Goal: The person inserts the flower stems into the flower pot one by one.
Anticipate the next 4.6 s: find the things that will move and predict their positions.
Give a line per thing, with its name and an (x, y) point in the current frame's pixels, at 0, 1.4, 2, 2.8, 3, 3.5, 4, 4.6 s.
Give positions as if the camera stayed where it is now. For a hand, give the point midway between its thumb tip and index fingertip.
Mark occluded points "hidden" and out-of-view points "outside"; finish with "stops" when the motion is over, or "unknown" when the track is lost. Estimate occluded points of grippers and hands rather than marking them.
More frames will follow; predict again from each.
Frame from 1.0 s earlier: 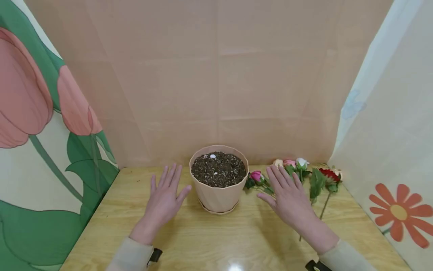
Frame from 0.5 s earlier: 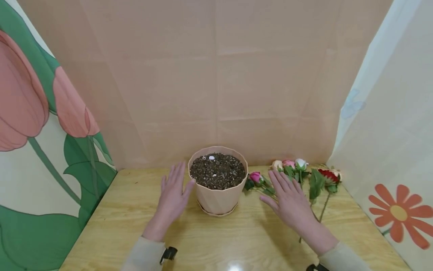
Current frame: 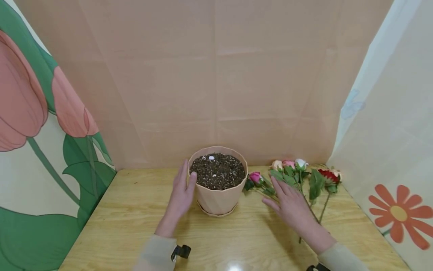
blue rose: (248, 184) (248, 184) (249, 187) (256, 179) (257, 172) (260, 162) (265, 150) (273, 132)
right hand: (275, 188) (273, 195) (275, 195) (278, 191) (279, 187) (280, 177) (280, 168) (281, 152)

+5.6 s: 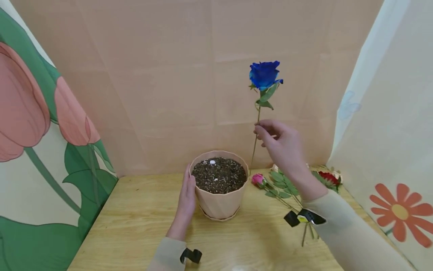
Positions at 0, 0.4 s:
blue rose: (260, 104) (245, 99)
right hand: (263, 127) (249, 122)

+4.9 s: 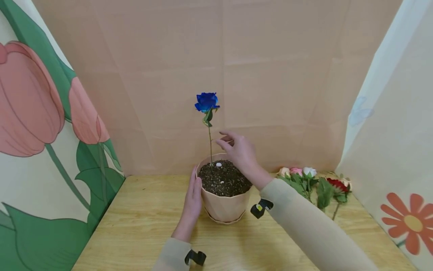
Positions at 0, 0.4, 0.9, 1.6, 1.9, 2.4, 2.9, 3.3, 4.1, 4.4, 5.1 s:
right hand: (226, 136) (243, 134) (269, 142) (295, 164) (301, 174) (307, 187) (304, 200) (303, 204) (301, 207) stops

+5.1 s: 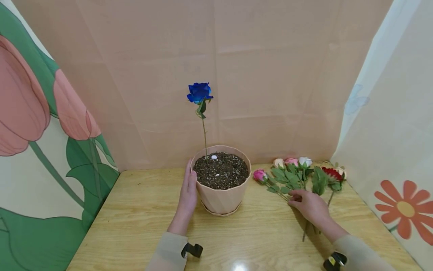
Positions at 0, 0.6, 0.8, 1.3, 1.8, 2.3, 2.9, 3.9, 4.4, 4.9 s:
bright pink rose: (273, 185) (277, 172) (275, 167) (273, 154) (271, 140) (270, 126) (266, 106) (235, 101) (226, 106) (221, 112)
right hand: (296, 199) (294, 190) (291, 186) (287, 174) (282, 162) (278, 151) (270, 134) (237, 123) (229, 126) (226, 131)

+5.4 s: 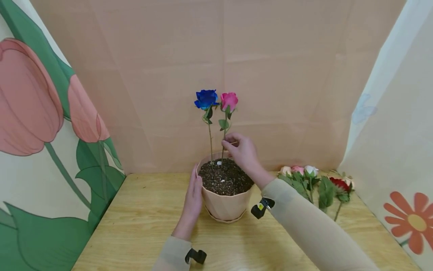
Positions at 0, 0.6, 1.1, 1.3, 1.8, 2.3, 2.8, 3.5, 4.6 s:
right hand: (231, 141) (230, 143) (230, 143) (230, 143) (231, 142) (239, 142) (258, 146) (286, 158) (315, 180)

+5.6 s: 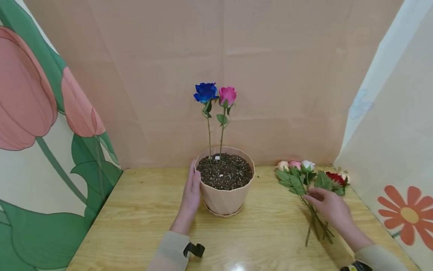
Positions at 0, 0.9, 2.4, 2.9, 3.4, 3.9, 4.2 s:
peach rose: (290, 177) (290, 177) (288, 179) (289, 165) (287, 154) (290, 137) (292, 126)
right hand: (314, 192) (310, 196) (310, 197) (308, 186) (306, 175) (300, 163) (298, 153)

